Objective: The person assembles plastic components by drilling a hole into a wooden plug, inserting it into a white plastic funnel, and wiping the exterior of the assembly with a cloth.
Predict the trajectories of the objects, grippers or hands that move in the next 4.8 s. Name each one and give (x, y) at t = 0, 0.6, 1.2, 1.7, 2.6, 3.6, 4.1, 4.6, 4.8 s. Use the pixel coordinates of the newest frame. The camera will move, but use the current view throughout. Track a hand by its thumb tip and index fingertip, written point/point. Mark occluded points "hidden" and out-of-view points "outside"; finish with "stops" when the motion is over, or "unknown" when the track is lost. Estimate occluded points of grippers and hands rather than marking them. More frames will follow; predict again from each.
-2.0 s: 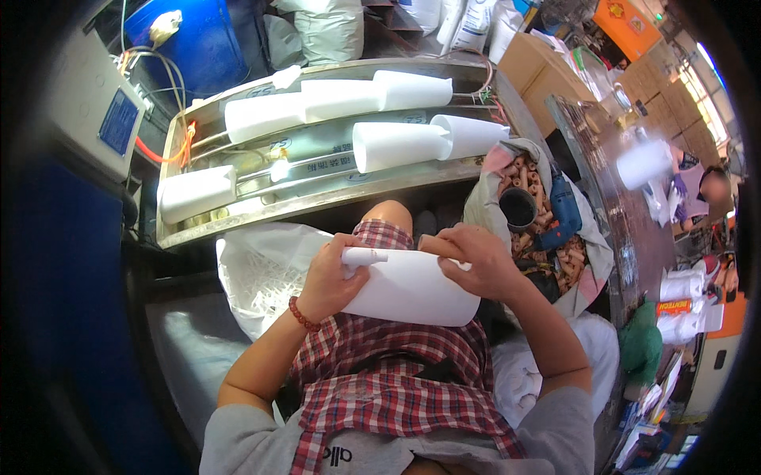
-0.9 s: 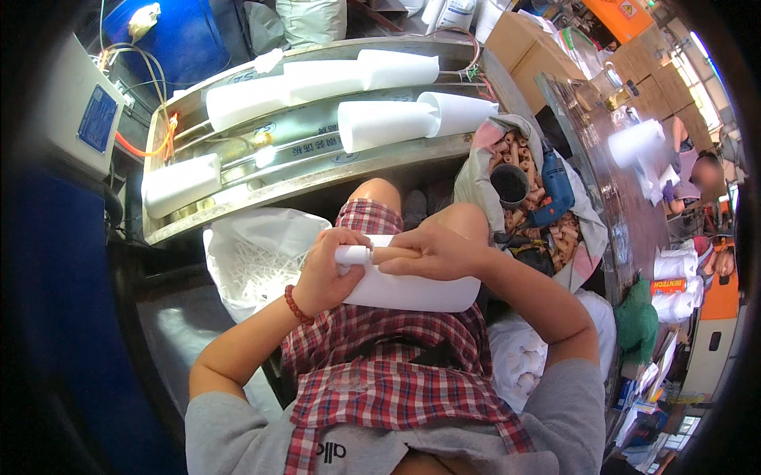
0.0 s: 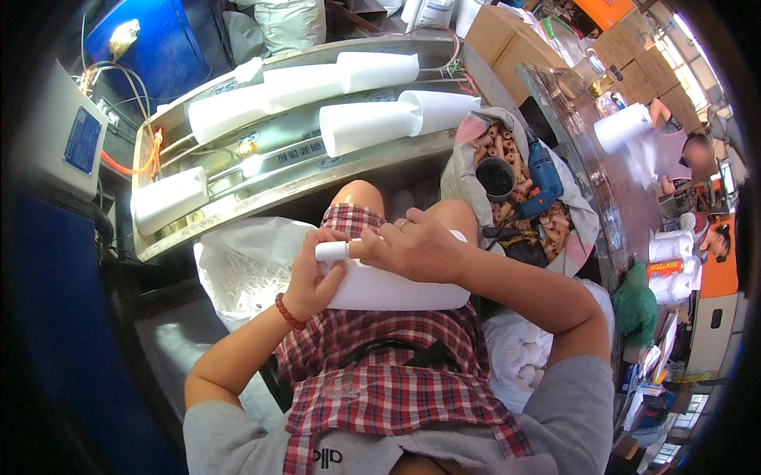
white plastic jug body: (392, 286) (377, 282) (363, 263) (363, 268) (363, 268) (363, 268) (363, 268) (363, 268) (363, 283)
wooden handle: (359, 249) (356, 238) (349, 218) (348, 221) (345, 225) (345, 225) (345, 225) (343, 227) (341, 234)
blue electric drill: (543, 176) (543, 176) (543, 176) (546, 177) (573, 204) (468, 240) stops
small dark screw: hidden hidden hidden hidden (425, 150) (354, 191) (354, 190) (345, 194) (341, 202)
left hand: (340, 264)/(335, 242) (322, 251)/(323, 233) (333, 210)/(331, 195) (487, 181)/(492, 177) (425, 155)/(426, 150) (346, 189)/(349, 186) (346, 189)/(347, 191) (337, 211)/(333, 207) (334, 238)/(332, 242)
right hand: (372, 260)/(376, 237) (362, 261)/(363, 226) (538, 243)/(529, 244) (537, 196)/(527, 200) (571, 222)/(557, 218) (492, 262)/(474, 264) stops

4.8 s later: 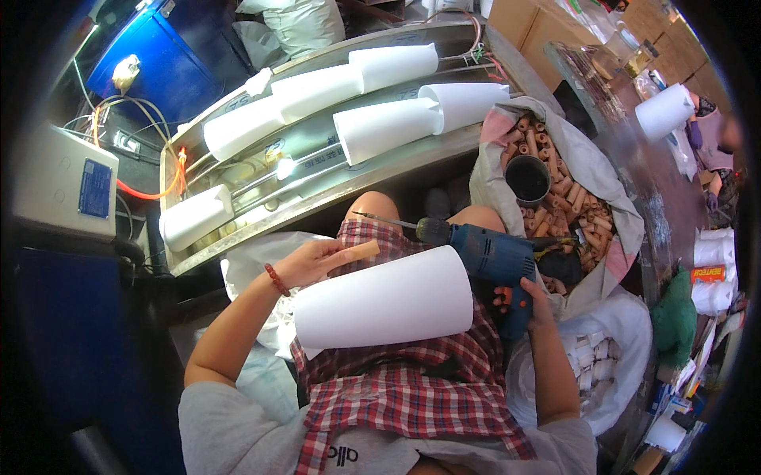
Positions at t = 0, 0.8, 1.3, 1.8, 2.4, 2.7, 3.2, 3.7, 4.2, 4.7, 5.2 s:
white plastic jug body: (383, 299) (345, 302) (362, 300) (367, 301) (360, 330) (375, 340) (378, 332) (376, 298) (426, 179) (446, 182) (458, 204)
wooden handle: (357, 253) (336, 240) (362, 238) (368, 240) (329, 280) (348, 287) (363, 272) (377, 257) (391, 242) (416, 248) (428, 268)
blue electric drill: (495, 255) (493, 261) (491, 260) (493, 261) (549, 268) (605, 205) (587, 199) stops
small dark screw: (361, 214) (357, 240) hidden hidden hidden hidden hidden hidden hidden hidden hidden
white plastic lid: hidden hidden hidden hidden hidden hidden hidden hidden hidden (620, 311) (584, 289)
left hand: (349, 256)/(350, 258) (331, 242)/(332, 241) (354, 241)/(351, 236) (357, 242)/(350, 240) (332, 292)/(316, 287) (365, 294)/(336, 289) (340, 285)/(330, 283) (337, 252)/(329, 256) (388, 214)/(396, 200) (412, 216)/(423, 210) (422, 238)/(423, 216)
right hand: (523, 278)/(507, 272) (526, 280)/(509, 268) (522, 278)/(503, 270) (522, 281)/(503, 273) (570, 298)/(552, 280) (606, 227)/(590, 219) (595, 287)/(604, 277) (564, 334)/(569, 333) (538, 346)/(565, 334) (570, 303)/(615, 280) (508, 279)/(540, 224)

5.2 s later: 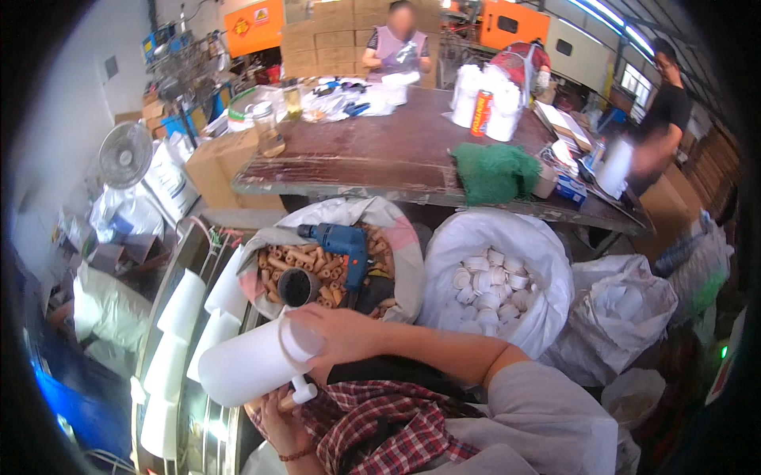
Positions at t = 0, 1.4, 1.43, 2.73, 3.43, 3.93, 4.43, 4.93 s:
white plastic jug body: (259, 361) (257, 369) (257, 368) (239, 368) (397, 170) (399, 113) stops
wooden handle: (285, 404) (291, 406) (290, 406) (278, 402) (414, 192) (408, 116) hidden hidden
white plastic lid: (304, 336) (290, 344) (291, 343) (271, 334) (414, 120) (417, 84) hidden hidden
left hand: (270, 393)/(263, 383) (279, 399)/(282, 387) (278, 399)/(281, 387) (263, 396)/(259, 381) (306, 382)/(310, 379) (300, 393)/(302, 389) outside outside
right hand: (314, 363)/(295, 319) (316, 354)/(292, 307) (315, 355)/(293, 304) (306, 362)/(295, 343) (410, 160)/(413, 162) (392, 164)/(404, 152) (289, 338)/(283, 332) (302, 384)/(297, 384)

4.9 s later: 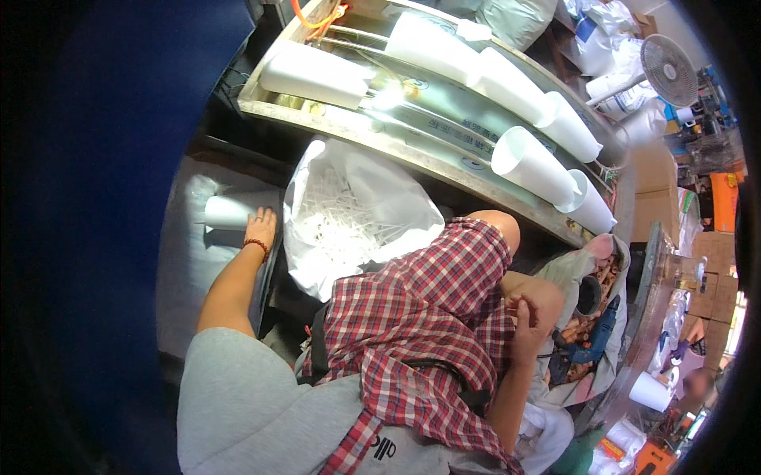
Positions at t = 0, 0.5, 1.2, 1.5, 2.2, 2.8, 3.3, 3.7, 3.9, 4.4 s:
white plastic jug body: (233, 214) (229, 197) (220, 200) (256, 187) (381, 265) (421, 186) (478, 132) (487, 136) stops
white plastic jug body: (314, 76) (314, 76) (314, 76) (314, 76) (314, 76) (314, 76) (314, 76) (314, 72) (301, 62) (333, 49)
left hand: (268, 229)/(269, 213) (256, 211)/(253, 191) (169, 222)/(183, 226) (191, 184)/(216, 182) (316, 199)/(333, 211) (304, 131)/(333, 136) (403, 71)/(402, 94) (367, 101)/(357, 94) (341, 88)/(342, 79) (337, 24)/outside
right hand: (523, 303)/(521, 295) (511, 304)/(511, 295) (503, 300)/(504, 287) (406, 316)/(411, 291) (381, 307)/(391, 272) (433, 287)/(454, 259) (508, 334)/(524, 322) (502, 330)/(513, 320) (502, 331)/(512, 320) (553, 359)/(564, 356)

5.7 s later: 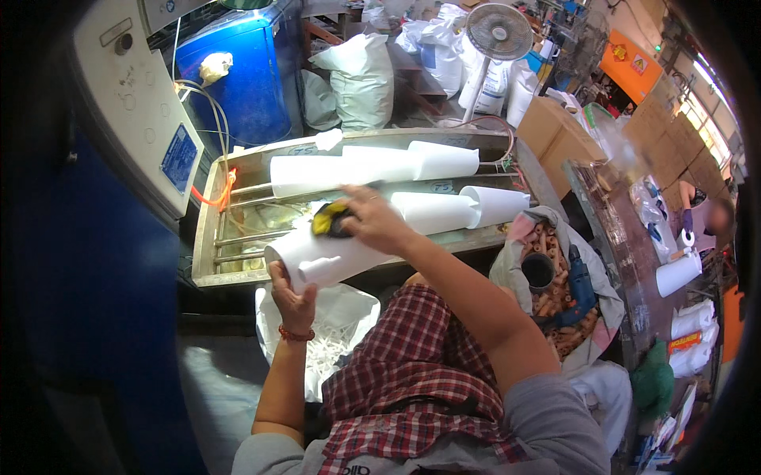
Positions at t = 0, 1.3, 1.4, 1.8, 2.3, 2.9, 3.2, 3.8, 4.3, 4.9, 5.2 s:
white plastic jug body: (329, 253) (386, 230) (396, 226) (442, 238) (393, 318) (423, 341) (429, 343) (443, 344) (441, 349) stops
yellow-handled pliers and dark cloth: (334, 220) (422, 230) (434, 222) (488, 250) (563, 336) (565, 344) stops
wooden handle: hidden hidden hidden hidden hidden (548, 346) (555, 349) (530, 326) (456, 316) (434, 313) (432, 315)
left hand: (317, 280)/(295, 263) (364, 289)/(317, 247) (356, 278)/(322, 242) (359, 263)/(394, 253) (342, 299)/(355, 295) (388, 314)/(381, 294) (392, 313)/(390, 299) (403, 312)/(399, 299) (407, 316)/(404, 303) (409, 320)/(406, 303) (410, 325)/(407, 309)
right hand: (344, 224)/(337, 205) (422, 255)/(437, 216) (426, 257)/(442, 219) (461, 259)/(498, 225) (559, 346)/(567, 332) (546, 355)/(556, 347) (551, 353)/(560, 347) (525, 326)/(531, 312) (448, 324)/(451, 312) (435, 326)/(435, 305) (438, 327)/(444, 313)

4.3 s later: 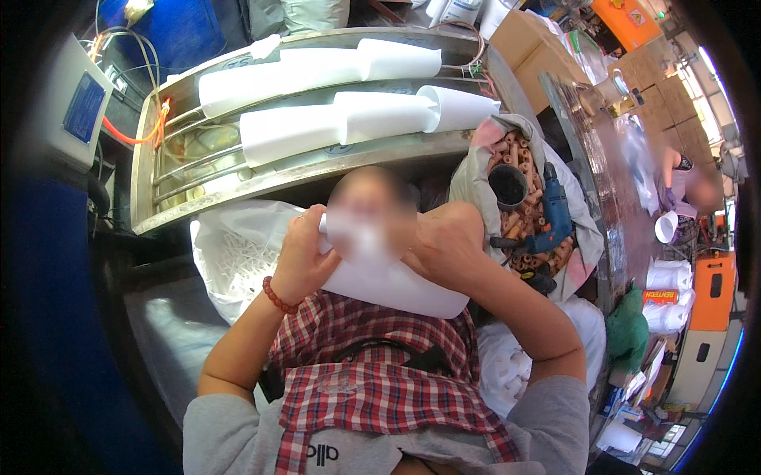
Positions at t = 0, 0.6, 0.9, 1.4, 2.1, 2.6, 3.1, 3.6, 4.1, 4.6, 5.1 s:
blue electric drill: (555, 208) (555, 208) (555, 208) (555, 208) (555, 208) (555, 208) (555, 208) (554, 211) (553, 210) (567, 248) (471, 246)
white plastic jug body: (390, 275) (390, 278) (394, 280) (396, 285) (404, 286) (400, 292) (374, 275) (369, 271) stops
wooden handle: (405, 235) (378, 232) (376, 233) (374, 236) (372, 232) (371, 240) (357, 222) stops
small dark screw: hidden hidden hidden hidden hidden hidden hidden hidden hidden (424, 152) (354, 157)
left hand: (342, 237)/(339, 221) (345, 242)/(339, 221) (347, 249)/(340, 228) (345, 251)/(337, 231) (351, 249)/(344, 229) (350, 254)/(342, 231) (357, 220)/(351, 195) (497, 192)/(498, 186) (496, 193)/(491, 186) (440, 144)/(436, 144) (354, 162)/(349, 160)
right hand: (393, 247)/(396, 231) (375, 249)/(374, 223) (379, 252)/(386, 233) (371, 256)/(386, 241) (376, 248)/(383, 230) (365, 256)/(373, 246) (545, 249)/(547, 243) (552, 236)/(538, 236) (556, 225)/(542, 221) (573, 277)/(558, 274) (493, 275)/(477, 272)

